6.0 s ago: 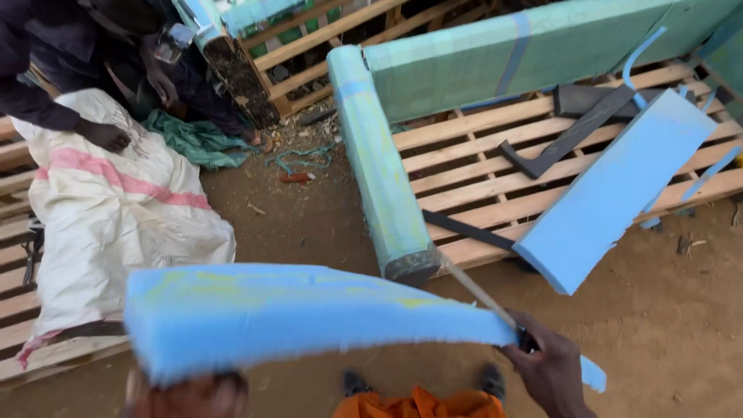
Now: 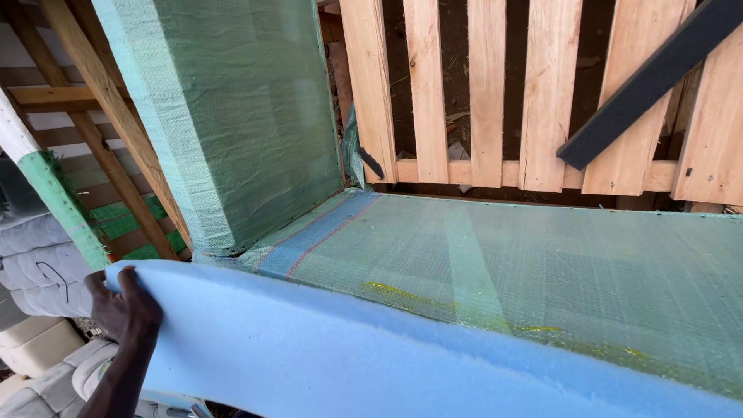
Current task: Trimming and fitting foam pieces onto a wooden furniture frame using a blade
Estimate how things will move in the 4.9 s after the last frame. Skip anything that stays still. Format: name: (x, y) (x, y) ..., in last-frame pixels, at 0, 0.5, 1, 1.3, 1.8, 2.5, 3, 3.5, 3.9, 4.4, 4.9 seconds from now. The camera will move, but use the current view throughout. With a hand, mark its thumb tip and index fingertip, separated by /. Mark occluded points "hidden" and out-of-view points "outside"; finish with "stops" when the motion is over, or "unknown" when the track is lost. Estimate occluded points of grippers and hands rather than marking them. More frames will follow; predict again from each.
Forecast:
wide blue foam sheet: (371, 362) (438, 366) outside outside outside outside outside outside (395, 389) (367, 378) (295, 365)
hacksaw blade: hidden hidden outside outside outside outside outside (713, 284) (585, 263) (359, 276) (219, 287)
left hand: (123, 268)/(113, 276) (253, 263)/(241, 262) outside outside outside outside outside outside/(700, 393) outside/(560, 348) (393, 368)/(382, 319) (246, 293)/(234, 269)

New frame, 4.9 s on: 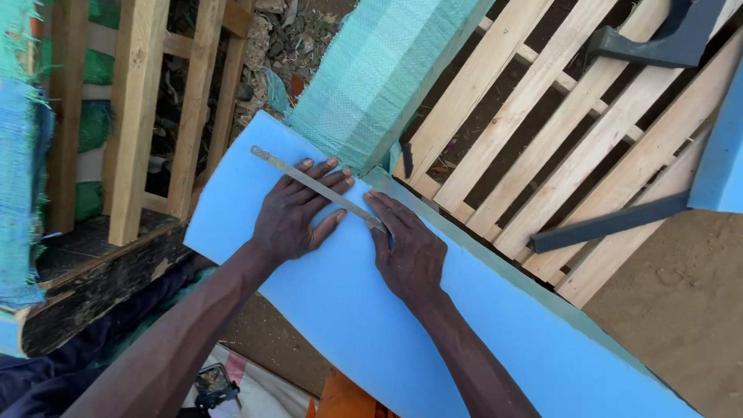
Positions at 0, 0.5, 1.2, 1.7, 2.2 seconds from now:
wide blue foam sheet: (401, 302) (392, 288) (368, 277) (365, 289) (456, 371)
hacksaw blade: (319, 188) (275, 166) (346, 175) (406, 238) (502, 267)
left hand: (348, 211)/(351, 181) (344, 209)/(329, 164) (366, 234)/(333, 187) (460, 358)/(412, 308) (540, 417)/(482, 388)
right hand: (368, 217)/(363, 193) (337, 193)/(328, 170) (387, 218)/(385, 196) (450, 276)/(444, 250) (540, 321)/(543, 299)

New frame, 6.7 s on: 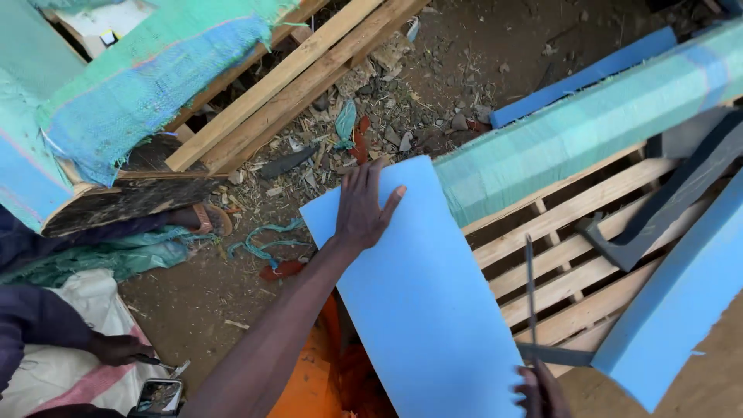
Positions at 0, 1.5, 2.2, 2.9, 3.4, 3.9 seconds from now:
wide blue foam sheet: (424, 302) (511, 356) stops
hacksaw blade: (532, 300) (404, 312) (383, 282) (410, 345) outside outside
narrow blue foam strip: hidden (368, 305) (368, 310) (397, 358) outside outside
left hand: (399, 186)/(382, 158) (331, 193)/(328, 183) (375, 299)/(366, 277) (349, 297)/(338, 304) (394, 382)/(374, 356) outside/(429, 412)
right hand: (514, 357)/(519, 338) (410, 344)/(416, 331) (393, 312)/(394, 298) (418, 374)/(423, 357) outside outside

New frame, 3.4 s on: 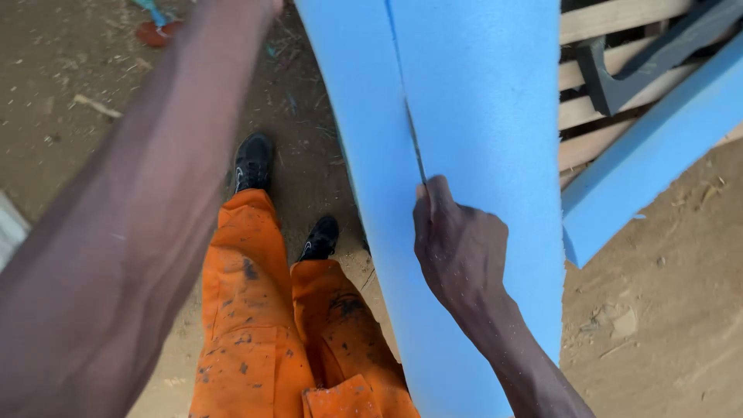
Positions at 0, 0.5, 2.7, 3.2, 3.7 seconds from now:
hacksaw blade: (416, 145) (432, 231) hidden hidden outside
narrow blue foam strip: (377, 163) (388, 198) outside outside outside
left hand: (321, 46)/(292, 60) (378, 158)/(373, 136) unknown
right hand: (427, 197)/(427, 212) (434, 274)/(443, 286) unknown

